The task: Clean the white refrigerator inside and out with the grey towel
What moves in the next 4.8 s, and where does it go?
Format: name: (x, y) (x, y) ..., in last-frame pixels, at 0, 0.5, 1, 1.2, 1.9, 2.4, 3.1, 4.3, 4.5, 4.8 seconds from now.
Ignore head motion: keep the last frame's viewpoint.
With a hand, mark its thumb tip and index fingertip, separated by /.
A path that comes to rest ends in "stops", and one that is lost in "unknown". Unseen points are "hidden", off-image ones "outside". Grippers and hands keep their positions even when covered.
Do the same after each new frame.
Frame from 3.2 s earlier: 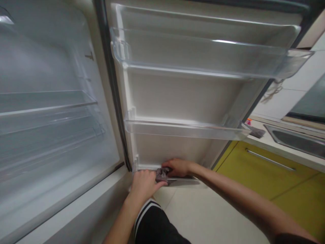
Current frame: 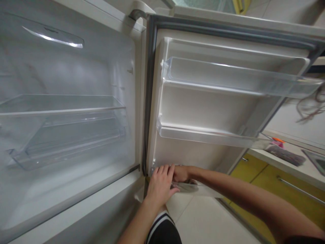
grey towel with beige trim: (184, 178) (184, 176) (168, 145) (188, 153) (180, 142) (201, 147) (182, 146) (171, 164) (172, 166) (171, 169)
white refrigerator door with clear bins: (213, 112) (213, 111) (211, 110) (210, 109) (204, 109) (205, 109) (203, 109) (213, 111) (214, 112) (216, 112)
left hand: (180, 190)/(174, 165) (178, 190)/(170, 179) (178, 189)/(168, 185) (178, 189)/(168, 185) (178, 186)/(169, 184) (178, 187)/(169, 184) (179, 186)/(169, 183) (177, 189)/(166, 185) stops

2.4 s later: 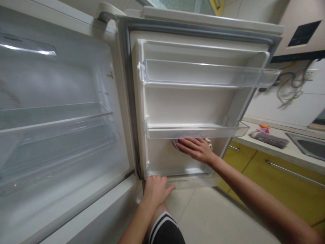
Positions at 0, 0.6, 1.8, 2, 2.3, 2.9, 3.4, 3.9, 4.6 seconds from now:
grey towel with beige trim: (191, 144) (172, 145) (165, 165) (166, 166) (165, 170) (186, 182) (173, 183) (181, 181) (190, 178)
white refrigerator door with clear bins: (192, 106) (190, 106) (199, 107) (200, 108) (202, 108) (202, 110) (206, 110) stops
left hand: (173, 187)/(164, 184) (174, 185)/(164, 184) (172, 188)/(161, 186) (172, 188)/(161, 185) (171, 188)/(161, 185) (170, 189)/(163, 178) (172, 190)/(164, 170) (172, 188)/(166, 165) (174, 189)/(165, 172)
right hand: (187, 148)/(176, 146) (173, 152)/(165, 149) (158, 182)/(158, 179) (161, 185)/(158, 181) (165, 184)/(160, 183) (191, 187)/(183, 189) (167, 185)/(159, 187) (181, 183)/(172, 185) (195, 182)/(185, 183)

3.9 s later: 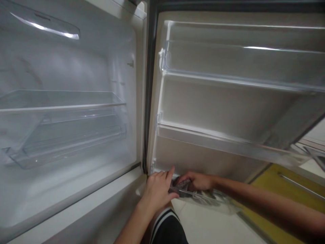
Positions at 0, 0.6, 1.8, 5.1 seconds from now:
grey towel with beige trim: (189, 190) (200, 189) (186, 190) (215, 136)
white refrigerator door with clear bins: (234, 112) (232, 113) (229, 111) (219, 109)
left hand: (178, 196)/(173, 169) (180, 197)/(172, 176) (181, 196)/(172, 172) (179, 195)/(167, 186)
right hand: (189, 193)/(178, 192) (206, 195)/(193, 193) (177, 189)/(171, 189) (203, 130)/(189, 133)

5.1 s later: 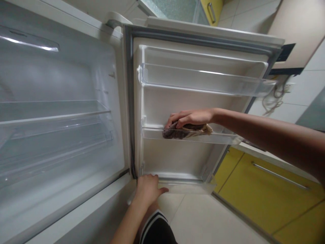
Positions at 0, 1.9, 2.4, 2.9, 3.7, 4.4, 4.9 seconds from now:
grey towel with beige trim: (185, 130) (190, 130) (193, 130) (196, 130) (208, 129) (159, 128) (163, 125)
white refrigerator door with clear bins: (192, 110) (190, 111) (189, 111) (189, 111) (190, 110) (196, 115) (196, 116)
right hand: (176, 127)/(166, 131) (186, 128)/(182, 132) (189, 128)/(185, 133) (191, 128)/(189, 134) (209, 128)/(201, 131) (159, 131)/(151, 127) (170, 117)/(173, 121)

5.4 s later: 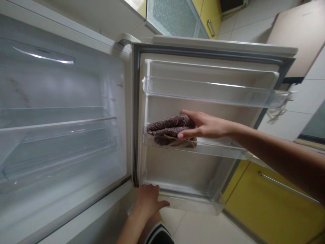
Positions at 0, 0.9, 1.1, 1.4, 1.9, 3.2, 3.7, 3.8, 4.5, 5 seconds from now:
grey towel with beige trim: (172, 131) (84, 78) (106, 158) (128, 185) (122, 184) (173, 134) (170, 118) (168, 118) (212, 119) (204, 135)
white refrigerator door with clear bins: (202, 125) (206, 127) (206, 127) (206, 127) (206, 127) (201, 130) (202, 130) (199, 129) (194, 127) (193, 127)
right hand: (177, 134)/(184, 126) (138, 65)/(142, 86) (122, 122)/(144, 131) (129, 144)/(130, 145) (142, 171)/(147, 163) (157, 132)/(155, 128) (153, 128)/(154, 117) (154, 132)/(150, 118) (206, 126)/(196, 123) (193, 136)/(187, 133)

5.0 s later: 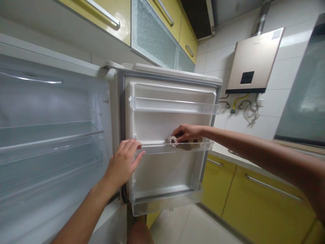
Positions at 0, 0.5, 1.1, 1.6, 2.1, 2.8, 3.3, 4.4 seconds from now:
grey towel with beige trim: (184, 142) (160, 145) (163, 150) (172, 158) (207, 170) (272, 173) (273, 91) (226, 89)
white refrigerator door with clear bins: (170, 136) (170, 135) (174, 138) (177, 142) (175, 143) (174, 146) (169, 143) (171, 135)
left hand: (143, 151)/(142, 149) (141, 152)/(140, 149) (133, 155)/(131, 152) (125, 159)/(123, 153) (121, 159)/(118, 153) (172, 175)/(174, 162) (206, 179)/(190, 175) (167, 153)/(158, 151)
right hand: (174, 143)/(170, 141) (151, 147)/(148, 147) (152, 151)/(150, 154) (159, 159)/(160, 162) (194, 172)/(198, 175) (246, 208)/(237, 193) (252, 113)/(235, 95) (226, 84)/(221, 84)

